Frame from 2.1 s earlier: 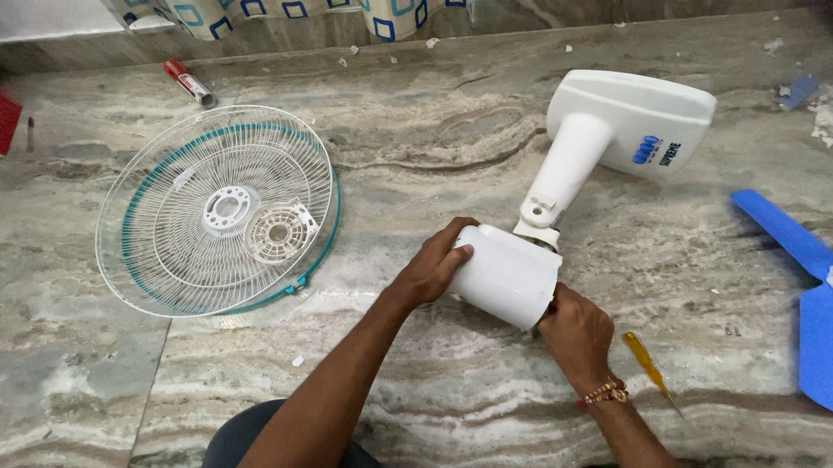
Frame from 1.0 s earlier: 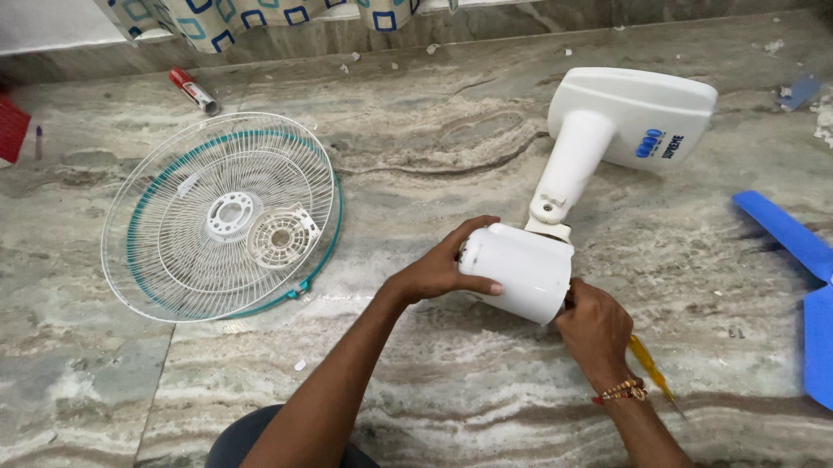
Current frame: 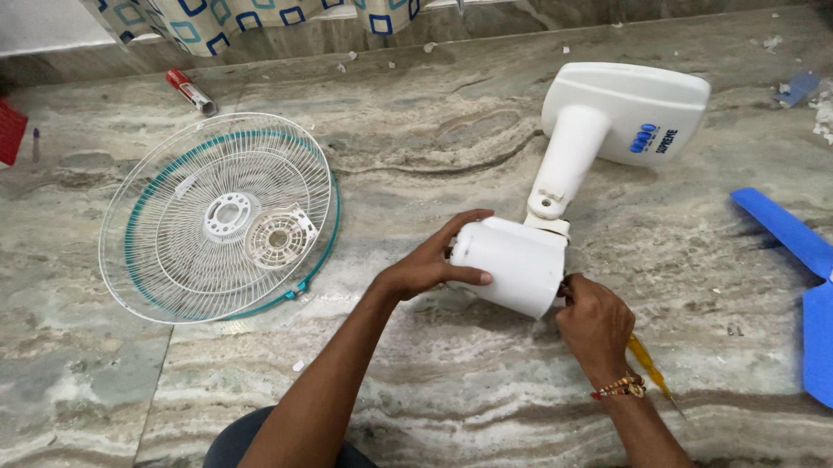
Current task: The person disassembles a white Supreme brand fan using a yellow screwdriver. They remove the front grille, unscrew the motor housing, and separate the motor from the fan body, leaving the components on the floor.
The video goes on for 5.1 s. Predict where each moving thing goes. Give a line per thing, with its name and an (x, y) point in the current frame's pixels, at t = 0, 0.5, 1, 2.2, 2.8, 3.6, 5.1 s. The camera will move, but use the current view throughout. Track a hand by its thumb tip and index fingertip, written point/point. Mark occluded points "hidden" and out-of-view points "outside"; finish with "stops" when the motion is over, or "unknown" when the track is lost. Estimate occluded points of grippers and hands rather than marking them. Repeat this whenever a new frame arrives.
white plastic motor cover: (510, 266) (506, 264) (513, 267) (516, 263) (504, 254) (490, 248) (473, 250)
white fan body with motor: (575, 142) (581, 142) (587, 141) (588, 141) (605, 140) (614, 148) (605, 162)
left hand: (488, 284)/(488, 212) (484, 282)/(485, 210) (489, 289)/(484, 211) (483, 307)/(489, 213) (482, 292)/(473, 209) (461, 290)/(456, 199) (508, 297)/(469, 217)
right hand: (573, 294)/(572, 289) (571, 293)/(569, 288) (572, 297)/(572, 293) (578, 294)/(576, 287) (580, 297)/(583, 289) (569, 298)/(566, 291) (538, 305)/(529, 319)

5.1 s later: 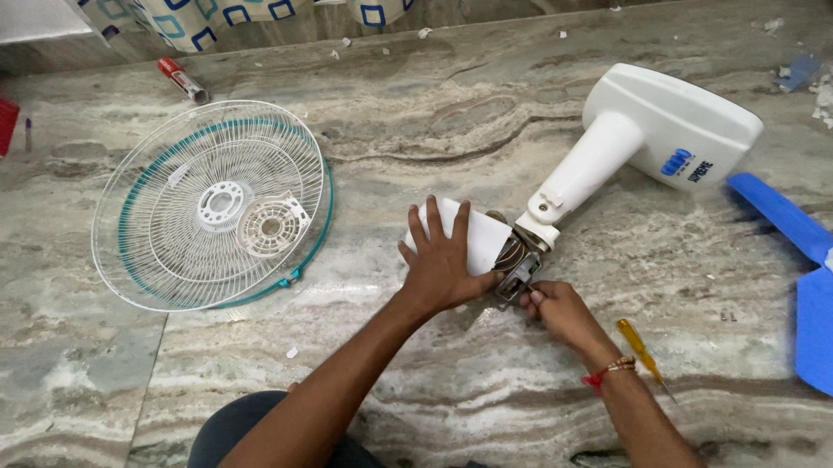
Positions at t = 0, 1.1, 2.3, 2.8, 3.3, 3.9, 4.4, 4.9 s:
white plastic motor cover: (466, 237) (456, 227) (447, 218) (440, 203) (442, 195) (416, 188) (419, 196) (417, 219)
white fan body with motor: (600, 148) (611, 167) (608, 166) (607, 165) (607, 165) (605, 166) (611, 173) (611, 173)
left hand: (500, 284)/(462, 204) (466, 283)/(444, 182) (453, 267)/(429, 171) (448, 252)/(413, 156) (449, 243)/(407, 147) (435, 223)/(364, 140) (439, 239)/(360, 145) (440, 278)/(345, 165)
right hand: (532, 292)/(523, 306) (517, 285)/(506, 309) (529, 290)/(523, 314) (528, 290)/(521, 315) (526, 289)/(514, 311) (524, 286)/(520, 295) (552, 284)/(556, 284) (581, 297)/(584, 292)

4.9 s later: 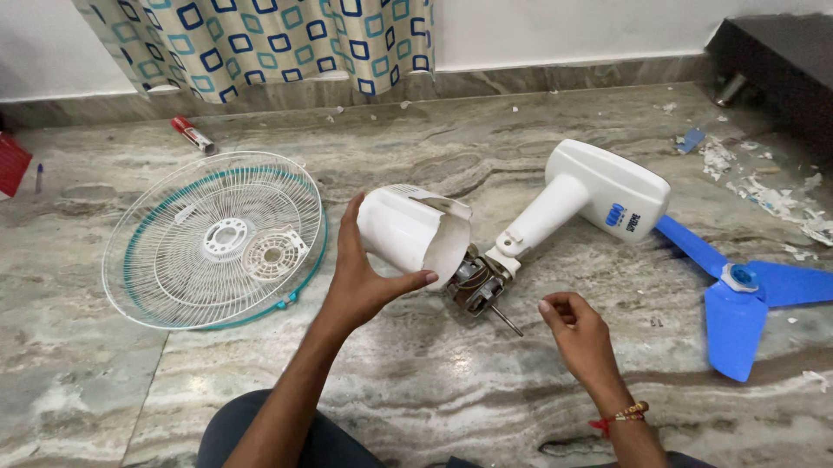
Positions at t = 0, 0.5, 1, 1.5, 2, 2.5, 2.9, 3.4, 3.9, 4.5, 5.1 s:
white plastic motor cover: (413, 234) (429, 239) (451, 243) (461, 251) (475, 265) (494, 292) (515, 265) (504, 267) (508, 274) (506, 270) (539, 289)
left hand: (431, 279)/(356, 193) (447, 274)/(378, 204) (454, 267)/(397, 214) (448, 275)/(409, 217) (439, 285)/(433, 226) (454, 303)/(464, 247) (473, 295)/(452, 236) (488, 313)/(450, 238) (487, 320)/(457, 241) (476, 315)/(484, 255) (489, 344)/(454, 225)
right hand: (543, 306)/(546, 304) (534, 305)/(537, 301) (523, 305)/(524, 303) (528, 298)/(522, 298) (557, 280)/(520, 277) (535, 292)/(503, 296) (543, 279)/(556, 267) (534, 287)/(559, 261) (527, 294)/(548, 252) (586, 274)/(544, 261) (566, 282)/(505, 280)

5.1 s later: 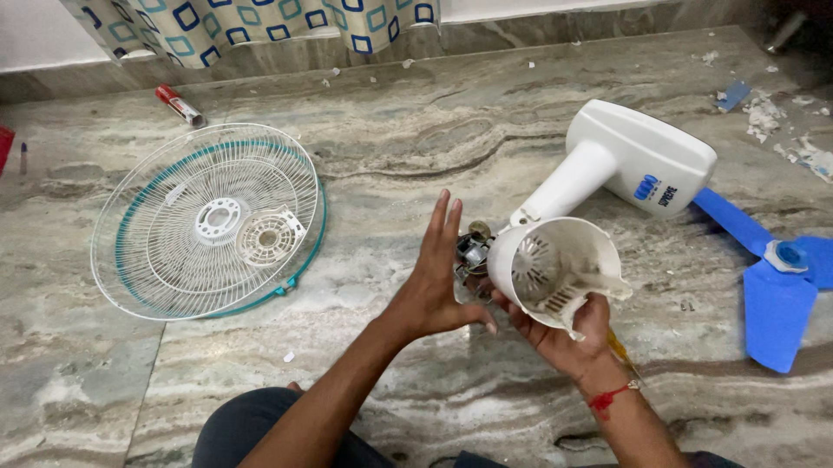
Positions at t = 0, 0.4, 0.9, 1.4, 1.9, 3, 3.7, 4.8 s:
white plastic motor cover: (553, 270) (537, 294) (503, 271) (518, 252) (505, 256) (392, 222) (253, 234) (113, 252)
left hand: (497, 334)/(457, 203) (500, 340)/(498, 238) (460, 297)/(503, 246) (484, 295)/(469, 205) (491, 333)/(454, 200) (400, 297)/(317, 177) (263, 300)/(164, 206) (120, 283)/(53, 231)
right hand: (584, 263)/(515, 260) (569, 274)/(519, 274) (567, 262)/(532, 260) (575, 258)/(543, 258) (562, 258)/(533, 248) (529, 288)/(554, 251) (448, 281)/(469, 233) (317, 289)/(322, 246)

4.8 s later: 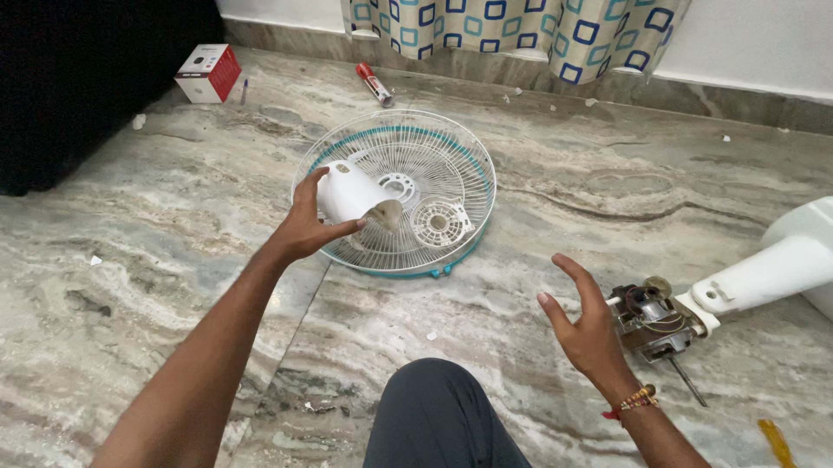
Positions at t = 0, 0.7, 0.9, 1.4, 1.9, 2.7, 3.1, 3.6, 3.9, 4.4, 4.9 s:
white plastic motor cover: (357, 200) (355, 209) (356, 210) (362, 220) stops
white fan body with motor: (778, 269) (778, 269) (778, 269) (778, 269) (778, 269) (778, 269) (778, 269) (805, 280) (807, 291) (773, 302) (778, 305)
left hand: (361, 228)/(322, 169) (371, 233)/(319, 191) (367, 233)/(314, 192) (396, 230)/(350, 174) (533, 251)/(499, 175) (665, 273)/(619, 221) (669, 288)/(627, 253) (673, 316)/(672, 288) (684, 306)/(681, 283) (652, 284)/(665, 286) (649, 282)/(662, 286)
right hand: (542, 296)/(557, 258) (558, 318)/(568, 285) (573, 319)/(585, 285) (619, 326)/(635, 288) (699, 367)/(720, 330) (766, 388)/(787, 362) (742, 377)/(750, 361) (730, 388)/(727, 386) (711, 385)/(705, 381) (654, 389)/(648, 375) (653, 392)/(649, 374)

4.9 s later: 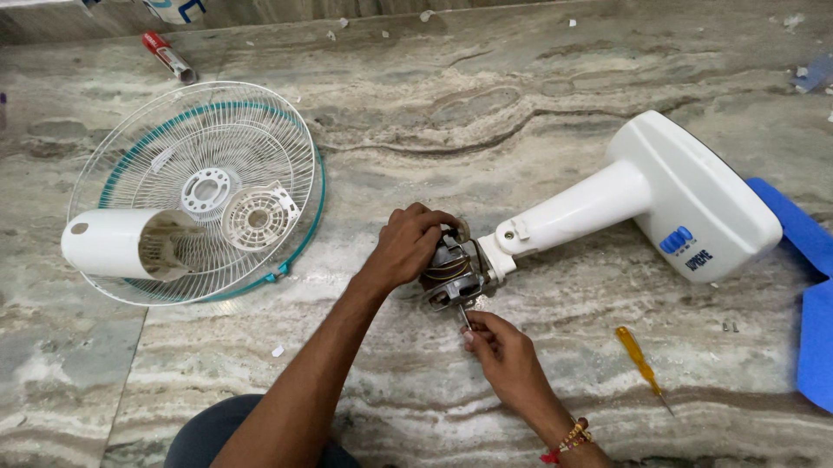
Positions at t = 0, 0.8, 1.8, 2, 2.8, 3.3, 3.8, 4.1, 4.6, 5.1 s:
white fan body with motor: (599, 200) (600, 202) (598, 198) (592, 202) (594, 203) (590, 191) (576, 197) (580, 196) (581, 195) (597, 208)
left hand: (434, 228)/(455, 226) (445, 230)/(455, 221) (450, 236)/(436, 200) (464, 283)/(445, 233) (480, 346)/(454, 343) (437, 296)/(428, 295) (421, 263)/(397, 258) (439, 243)/(420, 191) (445, 266)/(439, 211) (439, 262)/(419, 188)
right hand: (468, 337)/(468, 318) (466, 337)/(467, 317) (533, 299)/(533, 283) (563, 290)/(566, 273) (695, 271)/(786, 238) (684, 273)/(740, 255) (645, 286)/(715, 264) (640, 284)/(704, 254) (637, 292)/(703, 269) (660, 306)/(730, 284)

